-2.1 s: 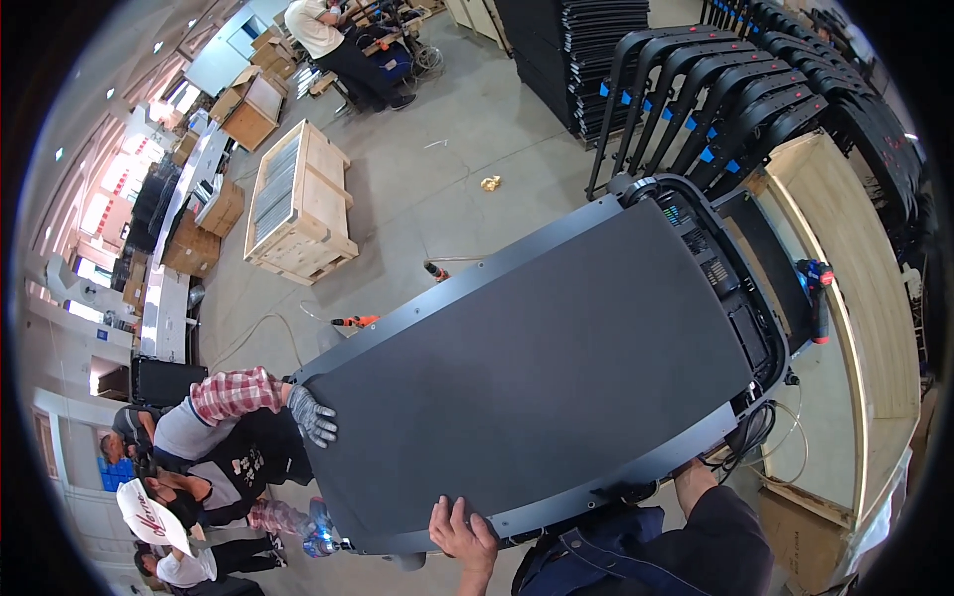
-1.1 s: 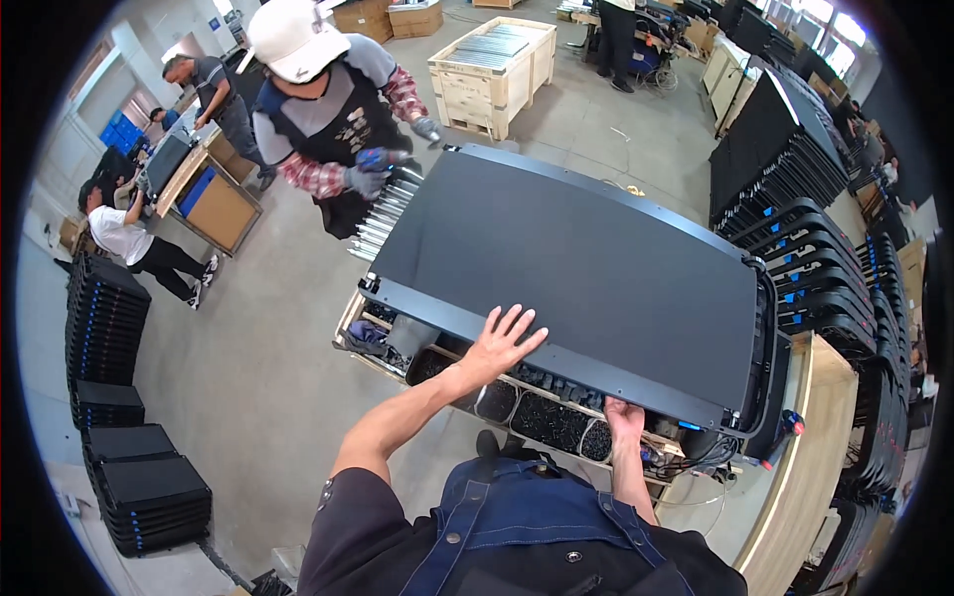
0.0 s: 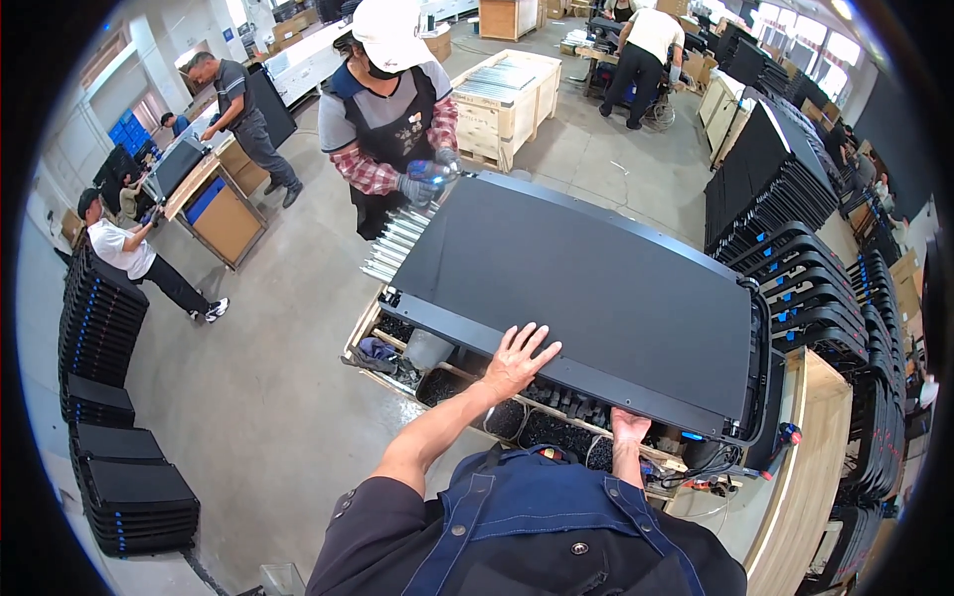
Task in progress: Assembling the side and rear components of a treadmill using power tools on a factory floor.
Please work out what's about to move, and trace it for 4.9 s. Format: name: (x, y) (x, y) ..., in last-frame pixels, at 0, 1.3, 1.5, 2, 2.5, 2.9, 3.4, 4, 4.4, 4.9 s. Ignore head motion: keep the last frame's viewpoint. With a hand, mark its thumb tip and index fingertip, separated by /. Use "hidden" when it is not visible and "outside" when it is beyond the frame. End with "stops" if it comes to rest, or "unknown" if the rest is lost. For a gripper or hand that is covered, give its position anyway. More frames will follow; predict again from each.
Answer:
black treadmill base with motor cover: (581, 301) (619, 342) (705, 332) (663, 295) (632, 348) (630, 338) stops
blue and red cordless drill: hidden hidden (673, 468) (673, 468) (673, 468) (657, 473) (641, 477) (668, 508) (685, 484) (703, 472)
left hand: (532, 367)/(559, 343) (533, 372)/(579, 344) (585, 251)/(641, 196) (670, 133)/(635, 123) (647, 207)/(643, 201) (605, 309)/(610, 291) (612, 453)/(609, 449) (591, 467)/(588, 460) (629, 452)/(632, 454) (659, 438)/(662, 444)
right hand: (652, 399)/(644, 386) (714, 422)/(710, 401) (700, 418)/(695, 406) (661, 380)/(661, 367) (635, 441)/(625, 443) (708, 387)/(726, 381) (639, 488)/(667, 479) (678, 518)/(668, 504) (686, 496)/(685, 482) (704, 489)/(702, 477)

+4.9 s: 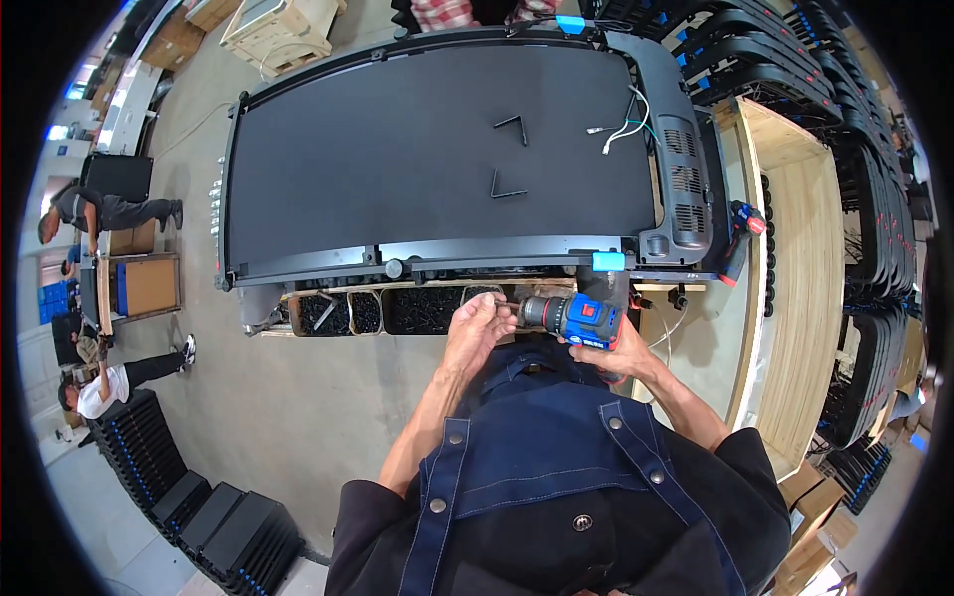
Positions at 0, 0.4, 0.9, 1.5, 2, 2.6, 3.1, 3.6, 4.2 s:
blue and red cordless drill: (581, 320) (596, 299) (642, 294) (642, 306) (635, 277) (620, 254) (615, 257) (611, 245) (661, 301)
black L-shaped bracket: (499, 191) (499, 191) (526, 215) (561, 243) (568, 243) (563, 242) stops
left hand: (488, 295)/(501, 299) (484, 238)/(509, 245) (522, 210)/(516, 199) (539, 239)/(532, 242) (559, 236)/(558, 224) (558, 235)/(560, 224) (563, 238)/(564, 227) (510, 309)/(506, 303) (480, 322)/(483, 317)
right hand: (576, 353)/(574, 333) (582, 334)/(580, 311) (623, 322)/(626, 289) (624, 332)/(629, 299) (646, 305)/(649, 289) (643, 283)/(643, 266) (638, 274)/(630, 252) (639, 260)/(626, 241) (646, 334)/(647, 305)

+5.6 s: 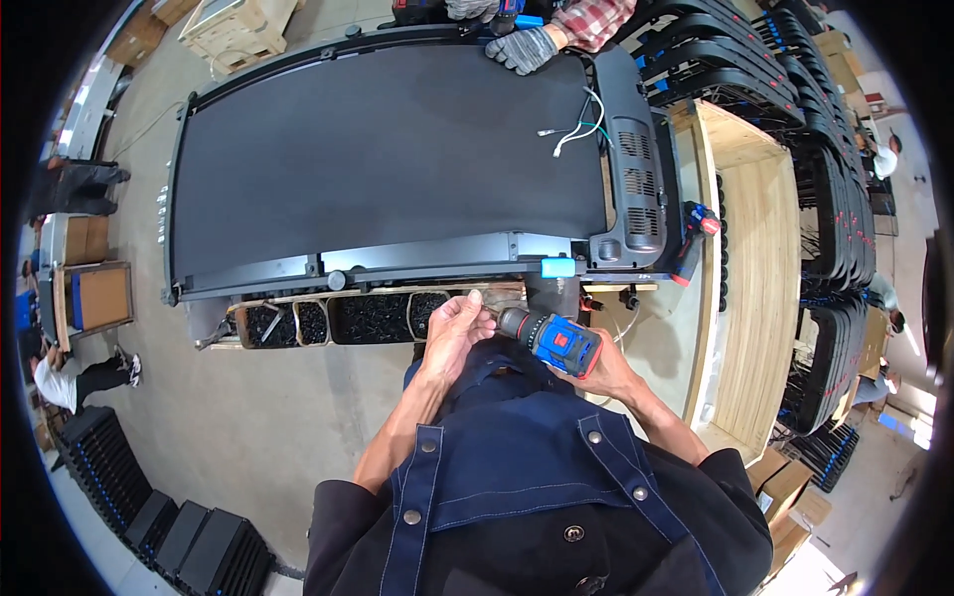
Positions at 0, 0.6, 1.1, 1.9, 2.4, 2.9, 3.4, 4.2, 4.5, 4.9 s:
black treadmill base with motor cover: (417, 156) (417, 156) (417, 156) (403, 158) (407, 176) (411, 168) (401, 166) (287, 210) (243, 241) (198, 294)
blue and red cordless drill: (556, 341) (563, 271) (560, 271) (506, 351) (508, 310) stops
left hand: (471, 292)/(479, 304) (527, 275)/(544, 287) (528, 292)/(545, 299) (357, 284)/(339, 268) (352, 288)/(346, 273) (352, 283)/(345, 271) (371, 294)/(345, 279) (119, 341)/(123, 321) (85, 501)/(78, 474) (85, 487)/(90, 479)
right hand: (553, 371)/(554, 345) (586, 313)/(592, 286) (590, 302)/(589, 277) (509, 381)/(522, 367) (507, 334)/(530, 312) (468, 320)/(485, 296) (456, 209)/(441, 201) (319, 232)/(309, 238) (249, 230)/(245, 234) (155, 326)/(156, 327)

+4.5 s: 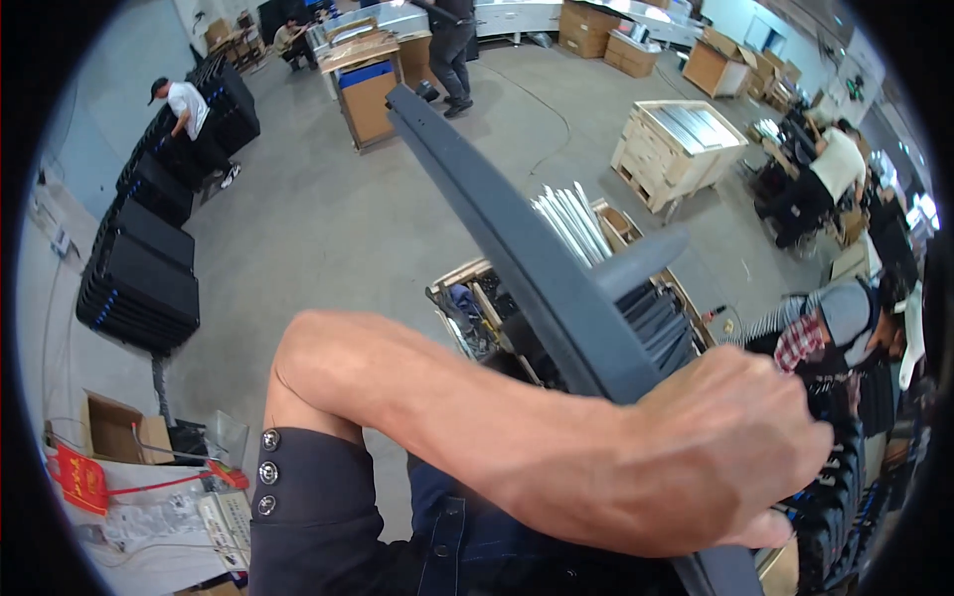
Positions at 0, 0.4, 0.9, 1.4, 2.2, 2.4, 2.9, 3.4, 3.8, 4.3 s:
black treadmill base with motor cover: (574, 320) (409, 247) (351, 162) (318, 76) (377, 76) (372, 66) (365, 45) (402, 110) stops
left hand: (777, 516)/(756, 464) (299, 172)/(308, 183) (272, 132)/(279, 150) (271, 140)/(273, 151) (348, 132)/(348, 135) (343, 117)/(342, 117) (331, 94)/(336, 99) (358, 183)/(358, 193) (380, 239)/(381, 247) (406, 310)/(403, 313)
right hand: (632, 358)/(621, 350) (473, 247)/(466, 245) (420, 131)/(418, 131) (408, 86)/(402, 87) (429, 59)/(421, 66) (428, 63)/(421, 70) (388, 168)/(386, 174) (333, 230)/(334, 236) (312, 314)/(315, 318) (395, 416)/(389, 415)

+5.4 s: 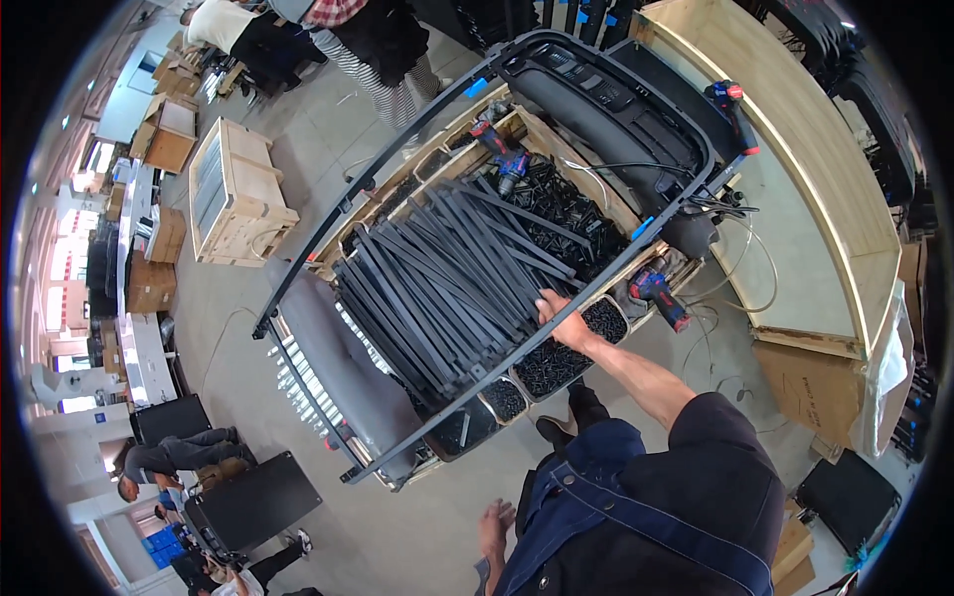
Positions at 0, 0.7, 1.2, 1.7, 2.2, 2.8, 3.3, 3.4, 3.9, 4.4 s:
long black support bar: (514, 276) (587, 437) (564, 480) (511, 367) (411, 247) (420, 293) hidden hidden hidden hidden
running deck board with belt: hidden (426, 249) (426, 249) (426, 249) (424, 241) (437, 262) (442, 277) (439, 283) (437, 262) (429, 270)
left hand: (495, 503)/(501, 499) (501, 387)/(511, 378) (451, 453)/(457, 446) (391, 305)/(399, 300) (259, 357)/(284, 322) (332, 368)/(341, 343) (404, 379)/(420, 365) (412, 376)/(427, 363) (426, 388)/(442, 367) (411, 430)/(419, 426)
right hand: (540, 303)/(541, 301) (654, 484)/(652, 470) (653, 507)/(670, 489) (591, 438)/(593, 410) (440, 304)/(438, 279) (432, 315)/(426, 290) (439, 329)/(438, 316) (446, 327)/(443, 313) (653, 207)/(644, 189) (660, 175)/(661, 165)

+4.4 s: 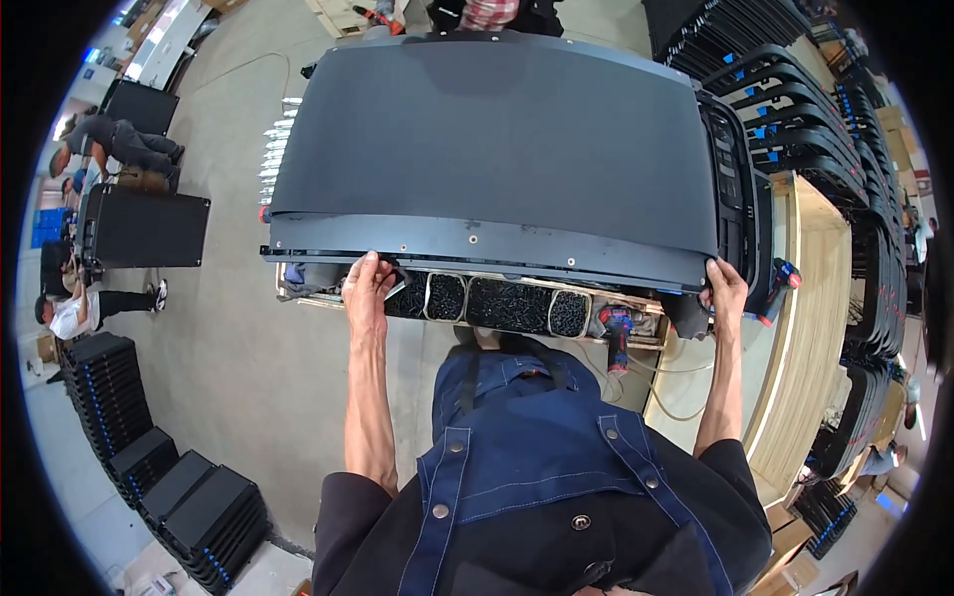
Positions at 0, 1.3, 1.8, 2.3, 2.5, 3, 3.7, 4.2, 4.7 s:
running deck board with belt: (492, 152) (486, 154) (498, 162) (519, 179) (537, 184) (493, 155) (494, 183) stops
black pneumatic screwdriver with hose: hidden hidden hidden hidden hidden (730, 338) (735, 346) (762, 426) (544, 324)
left hand: (369, 253)/(376, 257) (374, 251)/(382, 260) (374, 241)/(385, 236) (369, 248)/(377, 238) (355, 242)/(366, 232) (324, 236)/(365, 232) (409, 328)/(405, 331) (410, 311)/(408, 309) (452, 330)/(464, 325)
right hand: (711, 262)/(713, 258) (710, 274)/(712, 266) (691, 302)/(708, 277) (691, 301)/(702, 288) (686, 302)/(704, 284) (718, 359)/(722, 362) (717, 341)/(718, 342) (784, 422)/(778, 399) (569, 309)/(588, 264)

